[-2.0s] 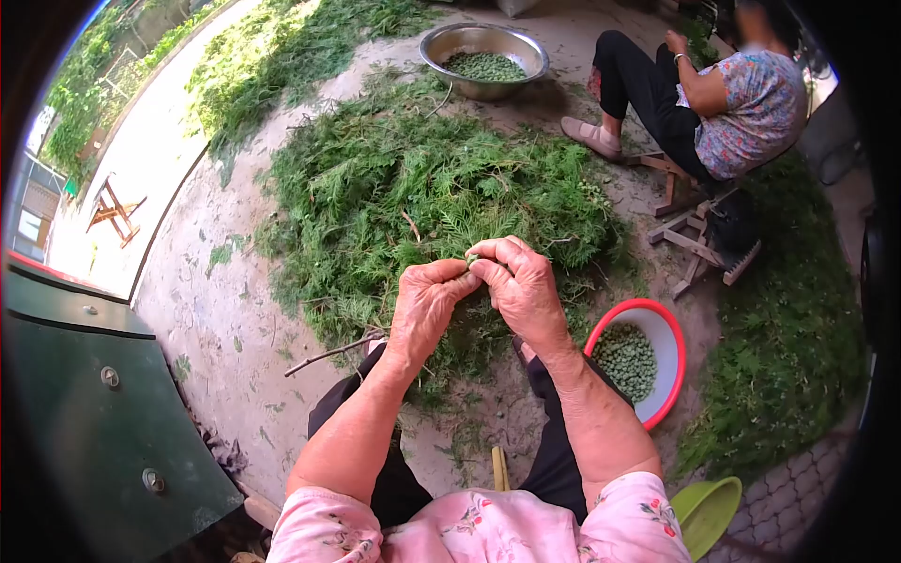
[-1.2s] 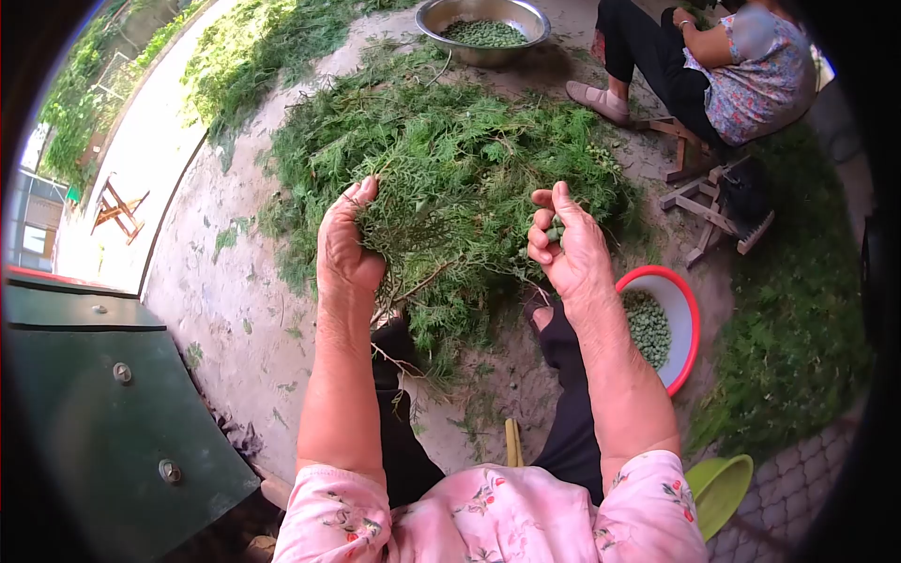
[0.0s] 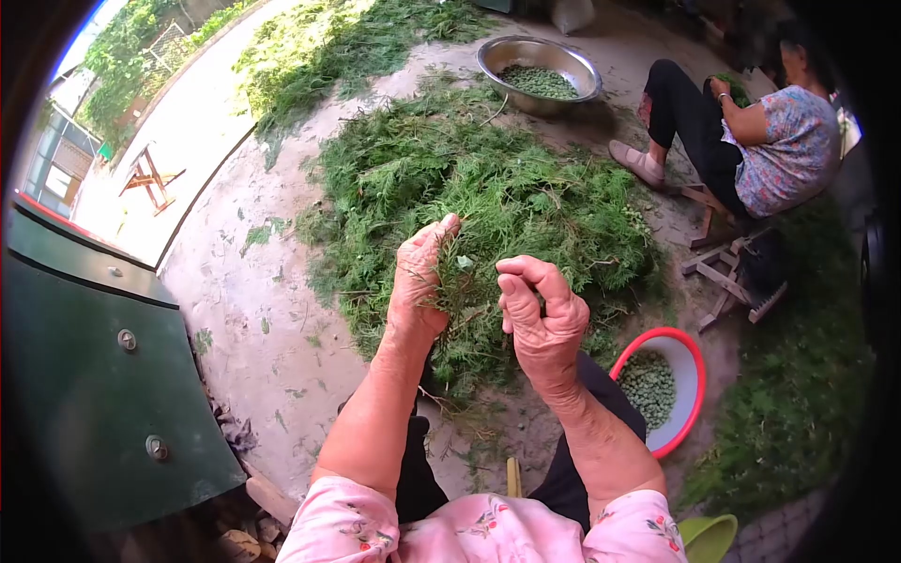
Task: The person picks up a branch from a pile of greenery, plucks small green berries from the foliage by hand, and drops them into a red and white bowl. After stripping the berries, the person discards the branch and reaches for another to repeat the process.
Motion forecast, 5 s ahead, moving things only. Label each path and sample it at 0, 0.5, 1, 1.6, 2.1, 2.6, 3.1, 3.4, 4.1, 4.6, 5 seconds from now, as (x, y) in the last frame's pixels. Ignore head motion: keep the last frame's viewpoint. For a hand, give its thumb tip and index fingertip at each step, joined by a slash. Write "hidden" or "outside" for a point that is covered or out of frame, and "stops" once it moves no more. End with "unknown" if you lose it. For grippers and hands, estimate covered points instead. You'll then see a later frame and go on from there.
leafy cypress branch: (479, 274) (484, 282) (498, 276) (469, 280) (458, 272) (526, 222) (508, 226) (506, 227) (540, 260) (527, 269) (521, 270)
handful of small green berries: hidden (529, 295) (529, 317) (528, 335) (500, 326) hidden hidden hidden (635, 261) (610, 270) (593, 276)
left hand: (448, 217)/(451, 226) (463, 223)/(467, 234) (472, 223)/(484, 232) (419, 217)/(434, 222) (390, 232)/(409, 208) (400, 220)/(386, 214) (510, 256)/(503, 225) (501, 251)/(495, 233) (510, 255)/(503, 264) (522, 261)/(521, 263) (520, 261)/(515, 266)
right hand: (504, 280)/(507, 269) (491, 295)/(501, 275) (561, 246)/(570, 250) (533, 295)/(522, 314) (498, 294)/(499, 303) (553, 241)/(552, 260) (504, 287)/(508, 286) (482, 308)/(490, 293) (648, 225)/(629, 221) (579, 236)/(568, 227) (540, 259)/(530, 248)

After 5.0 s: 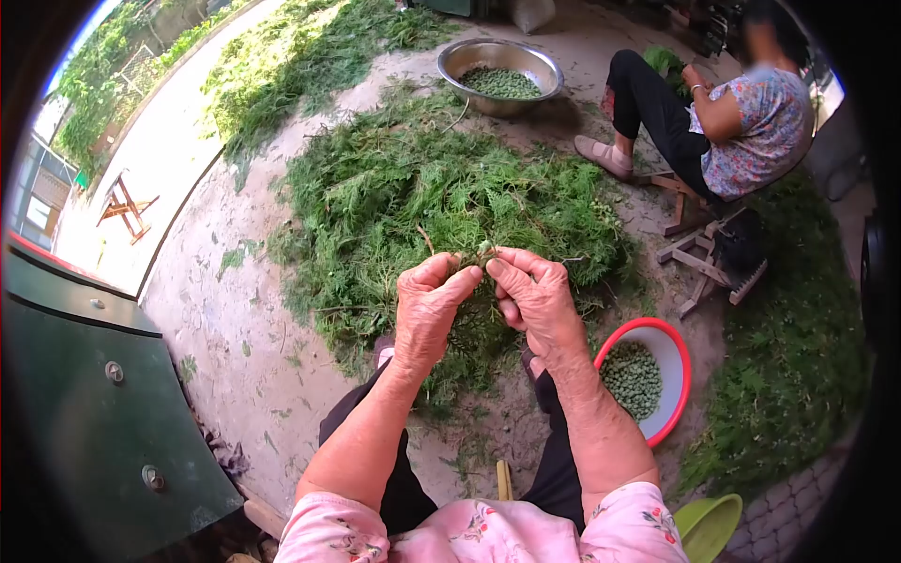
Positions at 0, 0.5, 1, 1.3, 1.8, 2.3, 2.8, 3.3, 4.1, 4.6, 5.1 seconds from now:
leafy cypress branch: (476, 279) (466, 278) (482, 272) (487, 275) (502, 303) (494, 287) (491, 283) (508, 277) (492, 279) (492, 289) (468, 275)
handful of small green berries: (548, 279) (531, 286) (521, 296) (563, 298) (614, 301) hidden hidden hidden hidden hidden hidden
left hand: (475, 269)/(471, 275) (458, 268)/(448, 286) (483, 276)/(483, 276) (486, 279)/(480, 291) (445, 258)/(443, 255) (428, 249)/(431, 249) (435, 253)/(435, 251) (509, 290)/(494, 268) (493, 281)/(493, 276) (493, 285)/(492, 282) (475, 269)/(471, 270)
right hand: (494, 266)/(485, 255) (495, 269)/(496, 260) (506, 255)/(493, 259) (493, 269)/(493, 260) (610, 268)/(606, 266) (665, 380)/(674, 382) (528, 287)/(522, 305) (543, 249)/(542, 261) (505, 277)/(507, 264) (516, 267)/(508, 270) (538, 276)/(529, 287)

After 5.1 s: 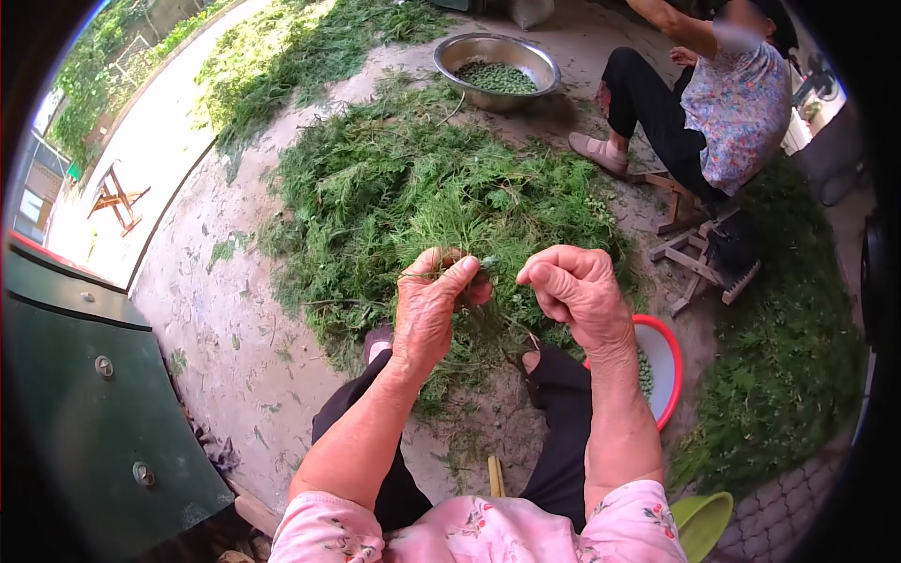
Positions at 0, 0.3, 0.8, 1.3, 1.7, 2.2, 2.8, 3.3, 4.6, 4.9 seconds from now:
leafy cypress branch: (465, 267) (466, 264) (477, 268) (473, 264) (468, 261) (476, 271) (469, 295) (457, 302) (447, 303) (455, 299)
handful of small green berries: (487, 262) (499, 265) (505, 268) (502, 278) (537, 269) (585, 286) (627, 302) hidden hidden hidden
left hand: (472, 261)/(467, 263) (482, 270)/(481, 261) (487, 280)/(485, 259) (483, 276)/(471, 247) (479, 275)/(464, 248) (486, 287)/(469, 244) (442, 263)/(438, 256) (384, 248)/(391, 236) (325, 240)/(248, 226) (427, 248)/(371, 211)
right hand: (538, 269)/(528, 281) (523, 260)/(513, 252) (510, 275)/(509, 263) (506, 278)/(502, 273) (542, 251)/(534, 248) (497, 277)/(493, 276) (635, 293)/(629, 275) (652, 339)/(642, 339) (471, 328)/(463, 319) (460, 356)/(460, 325)

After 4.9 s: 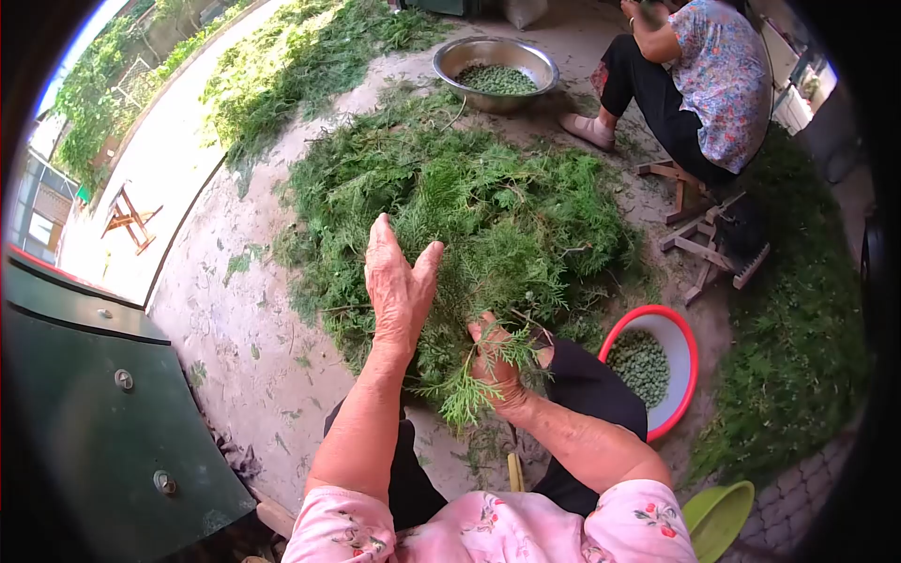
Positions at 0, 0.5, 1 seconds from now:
leafy cypress branch: (465, 296) (447, 301) (441, 296)
left hand: (434, 247)/(380, 215) (391, 251)/(383, 243) (395, 243)/(396, 240)

